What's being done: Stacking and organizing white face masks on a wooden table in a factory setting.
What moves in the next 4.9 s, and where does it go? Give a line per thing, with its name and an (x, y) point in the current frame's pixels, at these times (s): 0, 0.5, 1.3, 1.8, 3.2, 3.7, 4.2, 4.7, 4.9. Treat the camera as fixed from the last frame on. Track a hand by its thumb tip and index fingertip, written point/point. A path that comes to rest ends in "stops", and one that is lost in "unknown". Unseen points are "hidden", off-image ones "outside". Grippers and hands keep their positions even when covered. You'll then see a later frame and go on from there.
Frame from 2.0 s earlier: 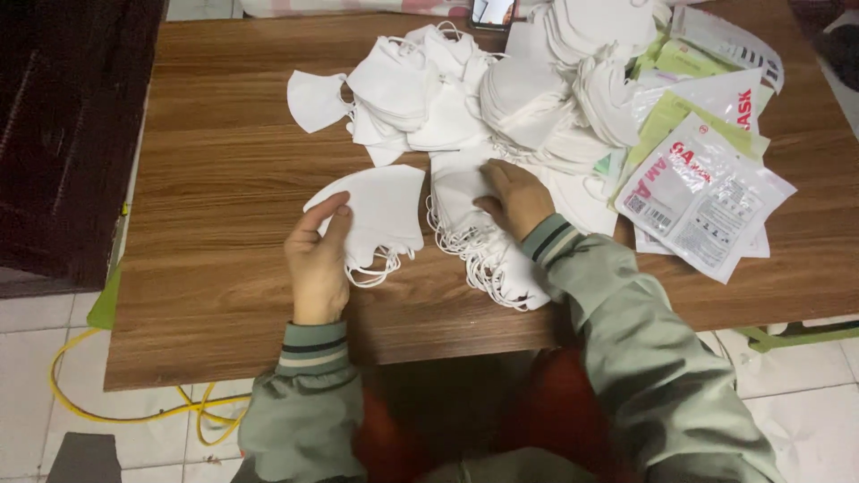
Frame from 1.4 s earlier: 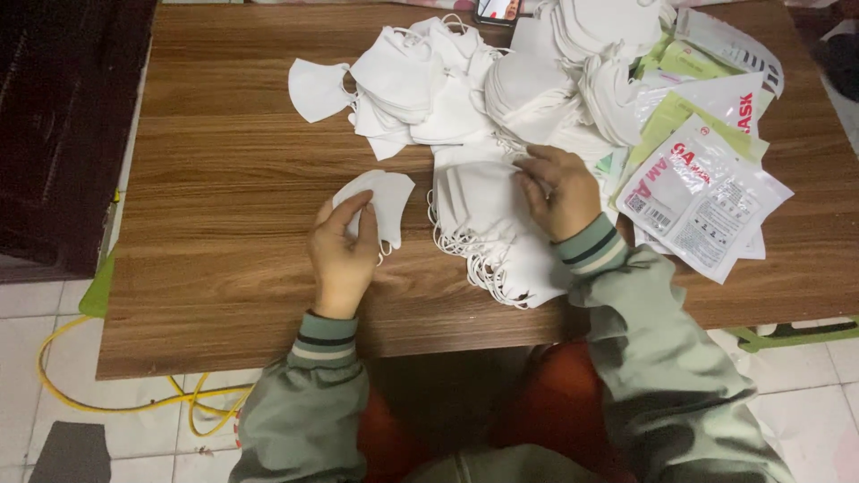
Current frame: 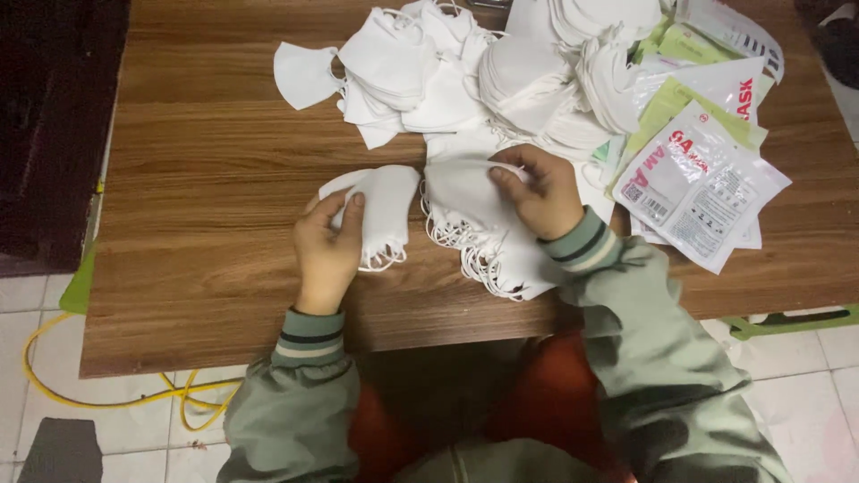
stack of white face masks: (378, 211) (417, 234) (369, 214) (356, 209) (408, 239) (412, 236) (416, 239) (378, 227) (383, 229)
white folded face mask: (470, 192) (431, 229) hidden hidden hidden hidden hidden hidden hidden
white folded face mask: hidden hidden (465, 188) (458, 192) (417, 239) (423, 238) (424, 233) hidden hidden
left hand: (356, 196)/(361, 191) (392, 207)/(400, 203) (350, 200)/(356, 194) (339, 197)/(346, 193) (379, 206)/(393, 204) (372, 204)/(390, 202) (369, 191)/(395, 202) (357, 204)/(360, 202) (353, 201)/(356, 199)
right hand: (491, 171)/(491, 159) (454, 199)/(453, 190) (483, 204)/(495, 160) (486, 183)/(487, 170) (437, 221)/(438, 194) (442, 218)/(446, 203) (455, 214)/(458, 207) (480, 194)/(491, 161) (489, 198)/(494, 156)

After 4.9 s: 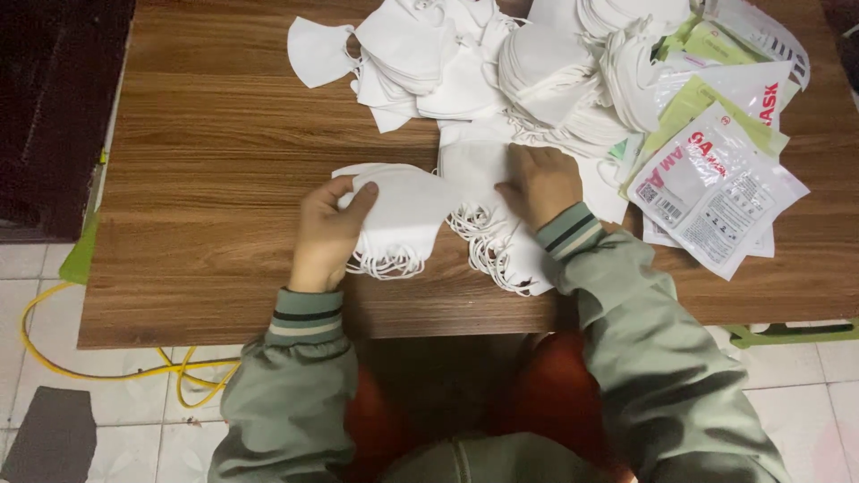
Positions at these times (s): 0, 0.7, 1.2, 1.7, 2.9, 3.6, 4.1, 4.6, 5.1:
stack of white face masks: (397, 213) (429, 208) (423, 213) (445, 217) (366, 182) (389, 192) (381, 186) (377, 184) (389, 193)
white folded face mask: (478, 174) (521, 142) (469, 206) (452, 215) hidden hidden hidden hidden hidden
white folded face mask: hidden hidden hidden hidden (478, 174) (453, 197) hidden hidden hidden
left hand: (368, 183)/(371, 182) (400, 189)/(398, 182) (399, 182)/(412, 170) (419, 183)/(427, 165) (342, 177)/(340, 156) (388, 177)/(391, 167) (353, 167)/(359, 162) (340, 166)/(348, 165) (364, 169)/(375, 169)
right hand: (505, 189)/(514, 146) (561, 140)/(568, 132) (501, 194)/(503, 186) (475, 200)/(480, 192) (495, 184)/(499, 145) (477, 190)/(477, 171) (505, 185)/(514, 146) (510, 190)/(514, 138) (515, 159)/(517, 143)

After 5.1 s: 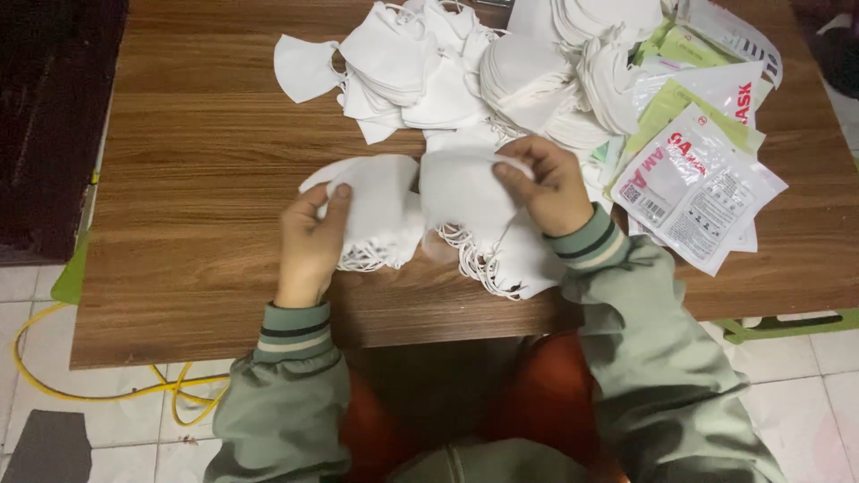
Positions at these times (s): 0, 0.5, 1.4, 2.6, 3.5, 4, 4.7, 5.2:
stack of white face masks: (372, 204) (414, 228) (356, 199) (413, 228) (376, 206) (411, 220) (426, 228) (429, 226)
white folded face mask: (468, 190) (427, 226) hidden hidden hidden hidden hidden hidden
white folded face mask: hidden hidden (465, 185) (422, 224) hidden hidden hidden hidden
white folded face mask: hidden hidden hidden hidden (463, 182) (510, 145) (438, 224) hidden
left hand: (346, 181)/(357, 181) (387, 201)/(398, 200) (313, 180)/(325, 179) (399, 203)/(403, 198) (339, 187)/(346, 180) (394, 203)/(393, 198) (403, 193)/(417, 186) (408, 207)/(386, 160)
right hand: (494, 165)/(495, 150) (450, 197)/(449, 185) (490, 195)/(488, 157) (436, 218)/(443, 196) (484, 179)/(481, 157) (547, 139)/(547, 133) (456, 199)/(457, 197) (444, 211)/(441, 191)

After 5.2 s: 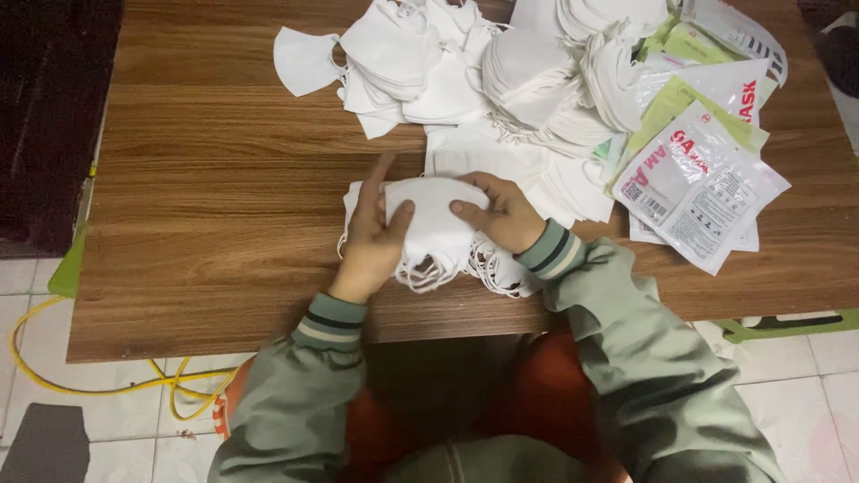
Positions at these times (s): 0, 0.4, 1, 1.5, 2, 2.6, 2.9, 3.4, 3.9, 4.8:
stack of white face masks: (431, 223) (396, 195) (371, 193) (374, 196) (377, 194) (391, 206) (414, 217) (386, 200) (382, 197) (411, 217)
white folded face mask: hidden hidden (466, 179) (466, 179) (492, 171) (447, 205) (423, 219) hidden hidden hidden
white folded face mask: hidden hidden hidden hidden hidden hidden hidden (487, 170) (494, 177) (417, 220)
left hand: (410, 203)/(388, 156) (371, 199)/(381, 174) (352, 193)/(345, 168) (350, 189)/(349, 170) (355, 187)/(358, 170) (382, 188)/(385, 179) (393, 195)/(397, 191) (348, 180)/(359, 180) (346, 178)/(357, 177) (389, 196)/(397, 194)
right hand: (445, 208)/(443, 188) (492, 175)/(492, 156) (494, 179)/(490, 154) (493, 186)/(494, 160) (520, 170)/(525, 147) (484, 182)/(486, 169) (479, 180)/(481, 163) (503, 188)/(509, 138) (516, 156)/(516, 145) (449, 200)/(452, 183)

